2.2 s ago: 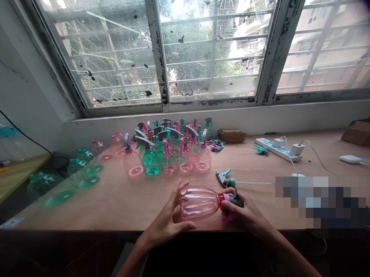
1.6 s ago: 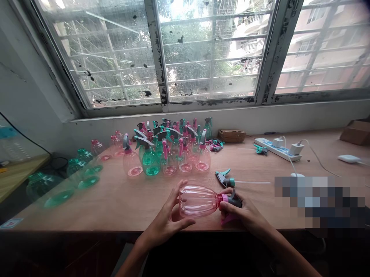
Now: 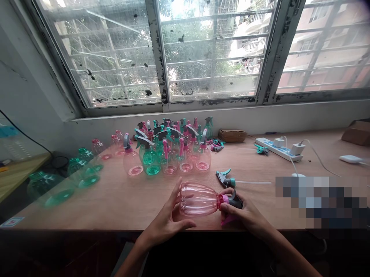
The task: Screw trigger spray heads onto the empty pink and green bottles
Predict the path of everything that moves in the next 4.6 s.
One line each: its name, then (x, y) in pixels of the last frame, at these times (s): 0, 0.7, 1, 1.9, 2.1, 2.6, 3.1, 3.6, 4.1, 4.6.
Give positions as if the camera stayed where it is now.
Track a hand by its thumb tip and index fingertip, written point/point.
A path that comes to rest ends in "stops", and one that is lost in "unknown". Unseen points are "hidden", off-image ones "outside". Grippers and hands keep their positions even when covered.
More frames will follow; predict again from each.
left hand: (194, 223)/(181, 178) (194, 221)/(185, 182) (194, 221)/(185, 186) (193, 218)/(184, 181) stops

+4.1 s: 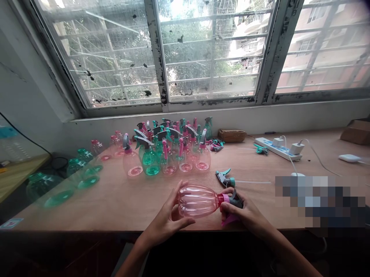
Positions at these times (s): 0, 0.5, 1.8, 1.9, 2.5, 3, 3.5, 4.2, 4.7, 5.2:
left hand: (193, 220)/(183, 180) (193, 220)/(183, 180) (193, 221)/(183, 180) (192, 218)/(183, 181) (189, 213)/(181, 180) (191, 216)/(181, 180) (192, 220)/(179, 179) (193, 219)/(181, 179) (193, 220)/(181, 179) (191, 217)/(184, 181)

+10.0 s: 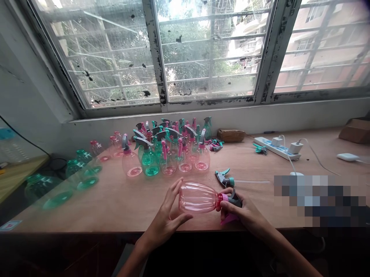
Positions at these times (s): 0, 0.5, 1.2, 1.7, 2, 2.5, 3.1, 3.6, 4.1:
pink ribbed spray bottle: (201, 197) (203, 197) (202, 201) (202, 199) (201, 202) (202, 203) (219, 136) (208, 143) (208, 142)
left hand: (191, 214)/(183, 182) (187, 210)/(184, 185) (189, 218)/(182, 183) (191, 216)/(183, 182) (191, 221)/(180, 181) (194, 224)/(184, 186) (190, 215)/(190, 189) (191, 216)/(194, 195) (192, 218)/(196, 197)
right hand: (220, 201)/(220, 198) (222, 198)/(222, 198) (221, 199)/(222, 203) (221, 201)/(221, 204) (220, 204)/(221, 205) (225, 195)/(224, 195) (226, 124)/(231, 127) (207, 136)/(210, 135) (207, 138)/(209, 137)

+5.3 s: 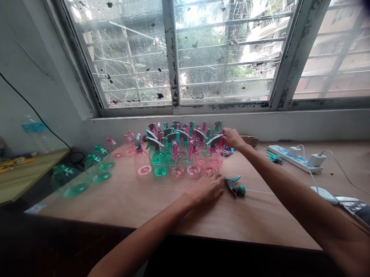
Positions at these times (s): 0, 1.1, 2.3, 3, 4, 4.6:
green ribbed bottle: (98, 168) (99, 167) (207, 202) (208, 198) (214, 201) (214, 201)
teal and black trigger spray head: (235, 187) (235, 187) (322, 166) (269, 180) (255, 200) (255, 200)
left hand: (223, 191)/(227, 181) (113, 161)/(99, 152) (207, 214)/(199, 183) (211, 213)/(199, 181) (193, 195)/(177, 169) (168, 171)/(151, 149)
right hand: (217, 137)/(219, 134) (218, 168)/(218, 170) (303, 184)/(320, 168) (261, 192)/(265, 181) (238, 204)/(237, 202) (238, 203)/(235, 200)

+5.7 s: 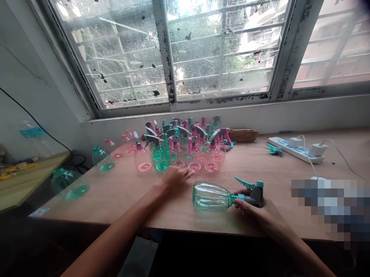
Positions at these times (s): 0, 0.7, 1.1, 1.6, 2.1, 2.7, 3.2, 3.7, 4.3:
green ribbed bottle: (212, 196) (213, 197) (211, 202) (211, 208) (212, 207) (212, 202) stops
left hand: (189, 176)/(188, 170) (194, 165)/(202, 179) (208, 224)/(198, 184) (206, 232)/(199, 187) (206, 229)/(198, 186) (206, 225)/(191, 180) (208, 225)/(192, 179) (208, 223)/(198, 182) (207, 223)/(193, 179)
right hand: (236, 198)/(235, 195) (237, 199)/(235, 195) (238, 198)/(236, 194) (234, 202)/(236, 202) stops

